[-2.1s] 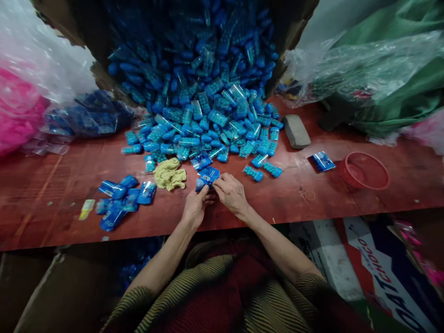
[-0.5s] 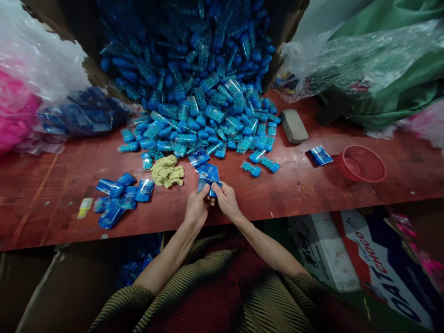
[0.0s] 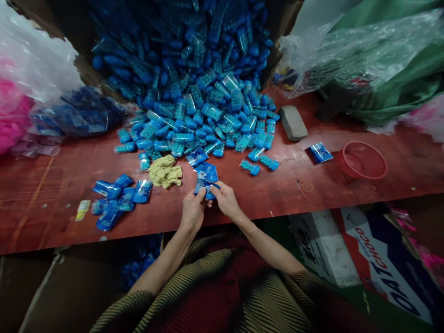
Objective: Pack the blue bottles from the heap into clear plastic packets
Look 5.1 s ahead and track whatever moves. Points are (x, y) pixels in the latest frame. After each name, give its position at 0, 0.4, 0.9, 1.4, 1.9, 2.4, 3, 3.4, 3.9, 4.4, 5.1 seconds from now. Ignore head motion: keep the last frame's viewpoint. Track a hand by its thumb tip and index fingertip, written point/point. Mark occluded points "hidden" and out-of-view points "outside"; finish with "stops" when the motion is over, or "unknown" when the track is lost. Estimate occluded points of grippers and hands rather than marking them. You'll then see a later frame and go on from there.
blue bottle: (250, 167) (250, 167) (250, 167) (234, 175) (225, 193) (221, 195) (214, 196) (215, 192) (213, 194) (215, 198) (211, 198)
left hand: (209, 188)/(208, 191) (213, 187)/(208, 187) (211, 186)/(208, 192) (207, 186)/(204, 195) (204, 186)/(204, 192) (203, 189)/(203, 193) (207, 188)/(205, 190) (216, 190)/(217, 188) (211, 188)/(213, 184) (218, 200)/(220, 198) (220, 201)/(223, 195)
right hand: (211, 187)/(211, 194) (210, 187)/(211, 190) (218, 184)/(217, 194) (237, 180)/(235, 173) (228, 201)/(222, 189) (226, 201)/(220, 190) (216, 207)/(212, 194) (220, 199)/(220, 189) (216, 204)/(221, 183) (218, 214)/(220, 178) (217, 212)/(213, 181)

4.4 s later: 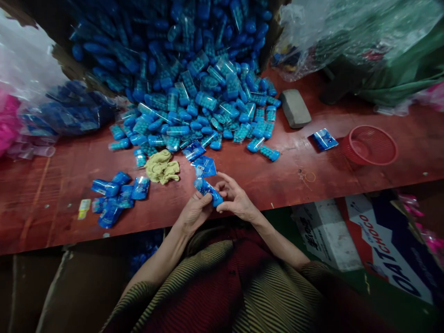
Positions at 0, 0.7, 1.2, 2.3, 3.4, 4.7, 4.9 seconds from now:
blue printed plastic packet: (207, 191) (205, 193) (208, 192) (206, 189) (208, 193) (196, 193) (192, 195)
blue bottle: (211, 193) (208, 194) (210, 193) (208, 190) (210, 194) (197, 194) (193, 196)
left hand: (215, 195)/(218, 193) (217, 197)/(221, 189) (215, 192)/(223, 194) (216, 192)/(220, 191) (218, 196)/(223, 193) (206, 199)/(208, 194) (200, 198)/(202, 195)
right hand: (215, 210)/(216, 172) (215, 207)/(210, 175) (216, 205)/(214, 175) (214, 201)/(215, 178) (214, 210)/(212, 177) (203, 208)/(199, 188) (199, 209)/(194, 193)

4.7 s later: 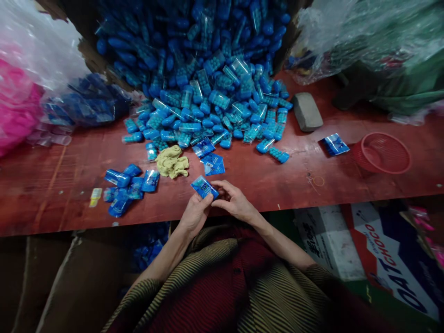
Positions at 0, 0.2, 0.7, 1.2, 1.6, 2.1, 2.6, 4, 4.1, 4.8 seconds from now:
blue printed plastic packet: (204, 189) (200, 190) (115, 192) stops
blue bottle: (205, 190) (201, 191) (115, 192) stops
blue bottle: (279, 154) (279, 154) (279, 154) (279, 154) (279, 154) (279, 154) (279, 154) (262, 159) (254, 166) (235, 184)
blue printed plastic packet: hidden hidden hidden (215, 160) (211, 167) (211, 171) (211, 173) (214, 176) (215, 177) (215, 181)
yellow cloth: (172, 162) (172, 162) (172, 162) (176, 157) (181, 159) stops
left hand: (216, 194)/(218, 190) (210, 192)/(211, 190) (127, 190)/(144, 184) (186, 165)/(181, 158) (186, 167)/(180, 158) (214, 174)/(211, 173) (216, 176)/(214, 176) (212, 177)/(212, 183) stops
right hand: (211, 203)/(208, 183) (207, 204)/(203, 187) (196, 170)/(194, 161) unknown

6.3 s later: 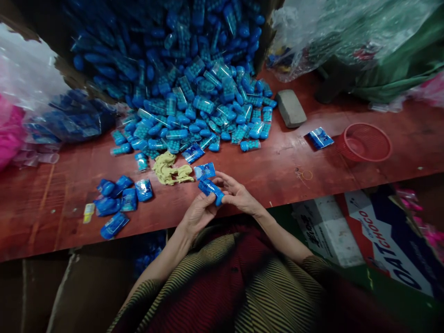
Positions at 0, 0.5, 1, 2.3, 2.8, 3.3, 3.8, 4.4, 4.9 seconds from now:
blue bottle: (212, 191) (212, 189) (204, 191) (203, 191) (167, 187) (119, 186) stops
blue printed plastic packet: (209, 190) (210, 188) (202, 190) (202, 190) (165, 187) (119, 186) stops
left hand: (217, 192)/(220, 183) (219, 190)/(220, 181) (204, 190)/(210, 182) (204, 188)/(204, 186) (159, 185)/(167, 181) (169, 181)/(164, 172) (185, 186)/(183, 178) (202, 181)/(200, 180) (202, 178)/(203, 178)
right hand: (219, 200)/(213, 173) (222, 198)/(216, 173) (215, 196)/(209, 179) (210, 195)/(209, 181) (204, 193)/(200, 185) (177, 179)/(176, 180) (206, 170)/(207, 171) (208, 170)/(206, 168) (207, 179)/(206, 172)

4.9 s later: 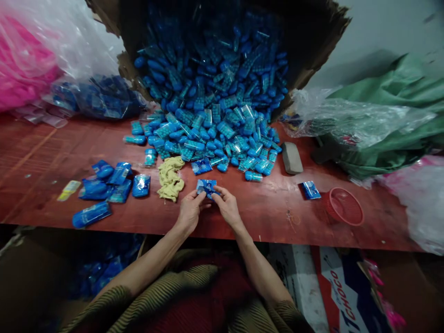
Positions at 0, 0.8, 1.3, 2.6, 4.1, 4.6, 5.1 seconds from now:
blue bottle: (254, 176) (254, 176) (248, 179) (227, 208) (228, 208) (230, 210) (224, 211)
blue printed plastic packet: (207, 188) (210, 199) (203, 209) (205, 209) (205, 203) stops
left hand: (209, 192)/(207, 192) (213, 200)/(210, 197) (202, 199)/(200, 205) (199, 203)/(201, 206) (198, 203)/(200, 200) (198, 198)/(202, 203) (199, 199)/(202, 204)
right hand: (211, 195)/(210, 188) (214, 198)/(213, 205) (248, 185)/(250, 180) (226, 216)/(234, 199) (219, 216)/(228, 202) (227, 217)/(236, 205) (222, 220)/(227, 207)

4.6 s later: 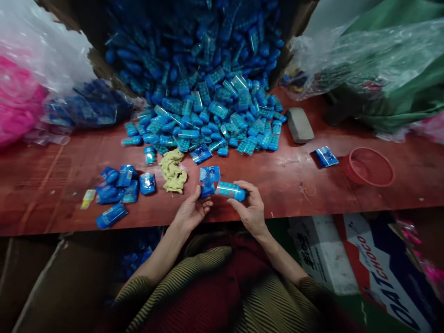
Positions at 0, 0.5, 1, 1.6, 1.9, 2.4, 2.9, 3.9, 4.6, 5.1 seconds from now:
blue bottle: (231, 191) (225, 194) (225, 192) (223, 192) (221, 193) (214, 197) (214, 191) (209, 190) (209, 190) (213, 192)
left hand: (202, 186)/(207, 190) (202, 186)/(206, 190) (200, 186)/(207, 189) (200, 183)/(204, 187) (199, 182)/(203, 189) (205, 187)/(203, 184) (210, 184)/(211, 187) (207, 181)/(207, 181) (208, 183)/(208, 184) (212, 193)/(218, 187)
right hand: (230, 199)/(238, 186) (226, 203)/(228, 190) (226, 202)/(227, 189) (225, 201)/(228, 188) (224, 200)/(227, 188) (220, 203)/(222, 192) (219, 202)/(220, 188) (216, 198)/(215, 187) (214, 196)/(217, 183) (220, 204)/(212, 175)

